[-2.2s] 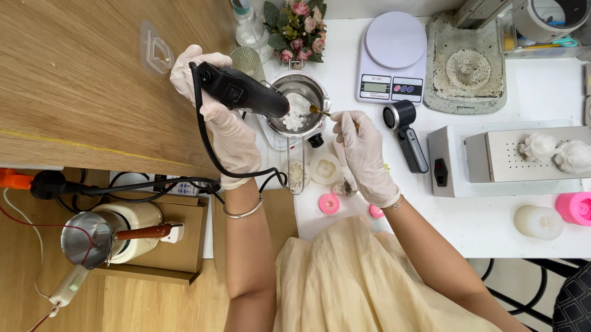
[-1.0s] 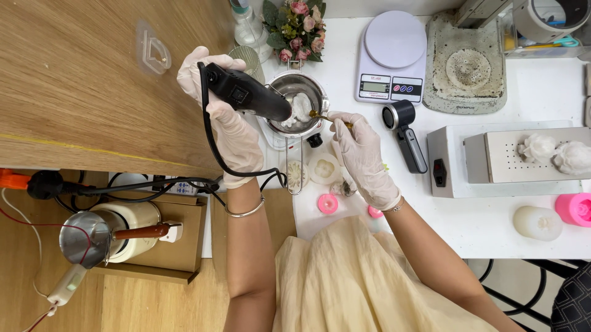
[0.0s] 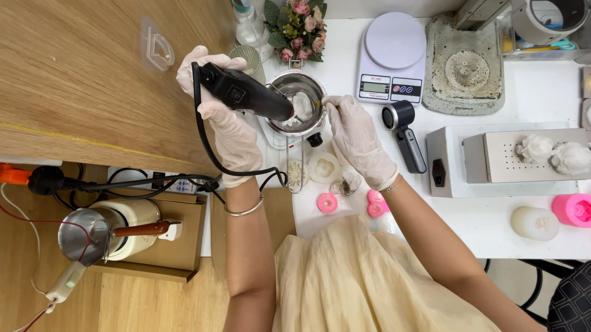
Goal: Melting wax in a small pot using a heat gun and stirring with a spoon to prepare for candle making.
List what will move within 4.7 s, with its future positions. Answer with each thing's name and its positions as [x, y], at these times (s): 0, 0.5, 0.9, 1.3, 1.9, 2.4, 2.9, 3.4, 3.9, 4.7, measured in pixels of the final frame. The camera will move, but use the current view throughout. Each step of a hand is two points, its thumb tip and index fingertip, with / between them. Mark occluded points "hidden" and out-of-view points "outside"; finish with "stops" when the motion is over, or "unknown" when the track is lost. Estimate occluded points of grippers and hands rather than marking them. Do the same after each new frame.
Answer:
small gold spoon: [327, 104] [321, 107] [309, 109] [323, 103] [315, 110] [328, 101] [314, 109] [308, 117] [330, 110] [328, 100]
white wax lump: [301, 106] [292, 103] [287, 101] [294, 105] [292, 113] [295, 110] [284, 105] [297, 106] stops
left hand: [198, 117]/[226, 63] [187, 121]/[201, 58] [181, 127]/[209, 66] [191, 124]/[203, 56] [206, 116]/[224, 61] [204, 121]/[232, 70] [198, 124]/[221, 68] [186, 128]/[213, 66] [205, 114]/[221, 58] [214, 102]/[235, 48]
right hand: [330, 107]/[328, 101] [332, 100]/[325, 103] [318, 106]/[312, 104] [333, 102]/[326, 98] [327, 107]/[321, 105] [335, 98]/[330, 97] [327, 103]/[319, 104] [318, 117]/[313, 113] [339, 111]/[334, 107] [333, 100]/[330, 96]

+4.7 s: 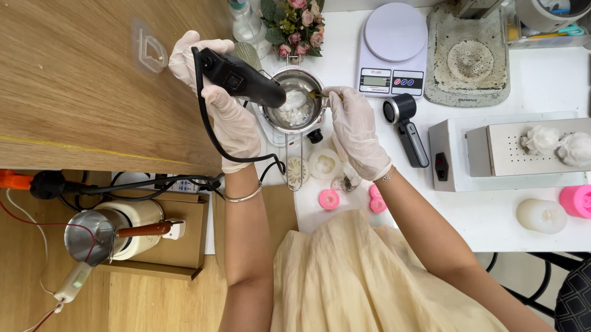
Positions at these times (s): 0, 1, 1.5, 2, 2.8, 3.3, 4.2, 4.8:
black heat gun: [242, 78] [241, 87] [236, 91] [236, 89] [236, 90] [240, 90] stops
small gold spoon: [325, 95] [319, 110] [318, 102] [307, 105] [310, 112] [314, 114] [317, 107] [317, 105]
white wax lump: [294, 100] [285, 112] [295, 96] [284, 110] [286, 116] [289, 114] [292, 104] [292, 102]
left hand: [203, 101]/[226, 44] [196, 114]/[223, 58] [192, 119]/[194, 50] [191, 115]/[205, 55] [191, 115]/[212, 60] [194, 113]/[216, 55] [187, 116]/[194, 44] [186, 117]/[193, 42]
right hand: [331, 94]/[327, 91] [333, 101]/[323, 104] [332, 96]/[323, 97] [328, 100]/[318, 101] [338, 107]/[323, 107] [342, 108]/[326, 109] [345, 105]/[331, 104] [345, 102]/[332, 102]

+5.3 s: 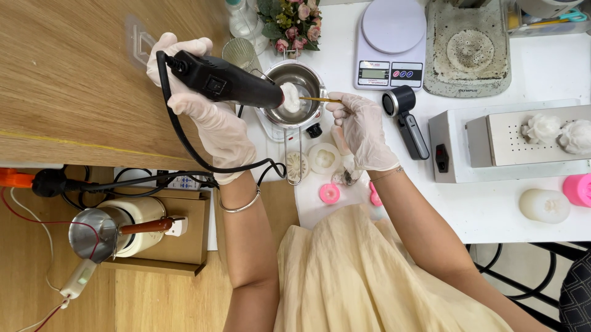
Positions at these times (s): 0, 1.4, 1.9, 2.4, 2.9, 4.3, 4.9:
left hand: [167, 110]/[201, 47] [163, 116]/[187, 49] [161, 119]/[193, 55] [161, 120]/[187, 52] [162, 120]/[189, 53] [168, 98]/[196, 40] [175, 93]/[206, 43]

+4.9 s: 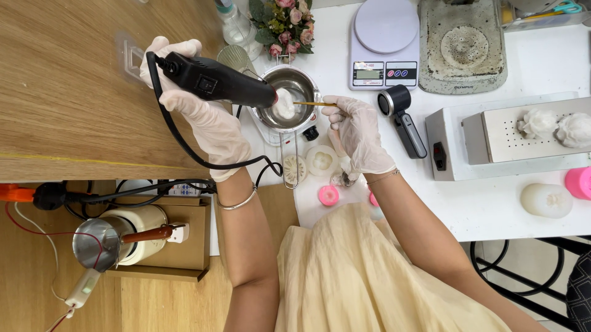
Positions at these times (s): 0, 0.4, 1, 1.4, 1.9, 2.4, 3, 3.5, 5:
black heat gun: [222, 81] [223, 89] [227, 92] [222, 87] [219, 85] [220, 86] [222, 92] [226, 95] [213, 90]
small gold spoon: [311, 103] [312, 98] [313, 98] [311, 98] [310, 101] [311, 101] [311, 99] [311, 98] [296, 120]
left hand: [162, 104]/[195, 53] [165, 115]/[198, 61] [160, 124]/[196, 64] [156, 117]/[191, 59] [155, 112]/[186, 54] [158, 115]/[192, 58] [156, 128]/[188, 63] [157, 130]/[189, 64] [146, 124]/[184, 63]
right hand: [341, 98]/[327, 99] [342, 94]/[329, 95] [343, 93]/[329, 93] [343, 94]/[328, 95] [342, 96]/[327, 98] [340, 95]/[327, 97] [341, 93]/[328, 95] [341, 94]/[327, 94] [309, 132]/[295, 119]

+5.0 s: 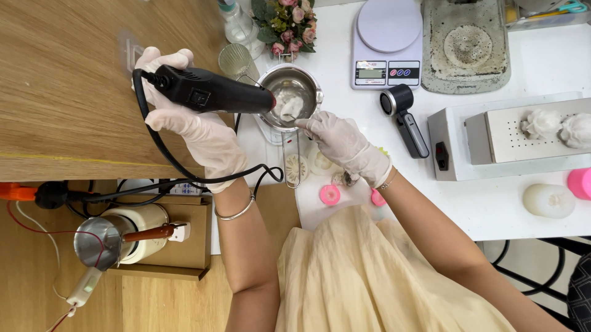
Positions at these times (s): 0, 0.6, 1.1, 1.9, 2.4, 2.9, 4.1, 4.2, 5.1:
small gold spoon: [297, 121] [304, 104] [304, 101] [303, 104] [311, 95] [311, 94] [302, 100] [303, 102] [309, 97]
left hand: [149, 127]/[186, 65] [157, 126]/[187, 62] [153, 128]/[184, 61] [156, 132]/[184, 66] [152, 132]/[174, 62] [154, 133]/[175, 65] [147, 136]/[160, 62] [148, 138]/[164, 64] [148, 131]/[179, 67]
right hand: [311, 133]/[297, 120] [310, 116]/[305, 108] [307, 110]/[302, 106] [306, 104]/[305, 104] [315, 94]/[312, 90] [315, 95]/[314, 92] [308, 105]/[306, 102] [308, 105]/[305, 104] [319, 101]/[317, 100]

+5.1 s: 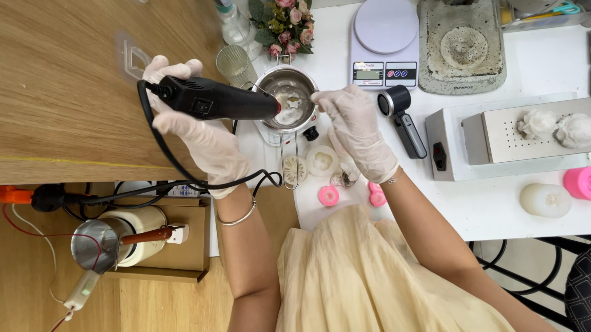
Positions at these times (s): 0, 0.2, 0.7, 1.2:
black heat gun: [220, 101] [221, 95] [226, 100] [186, 194]
small gold spoon: [309, 100] [318, 99] [322, 101] [316, 105]
left hand: [149, 136]/[179, 71] [186, 73]/[179, 66] [217, 71]/[185, 75] [150, 208]/[144, 191]
right hand: [319, 103]/[317, 103] [336, 99]/[327, 97] [338, 99]/[331, 98] [335, 104]/[327, 100]

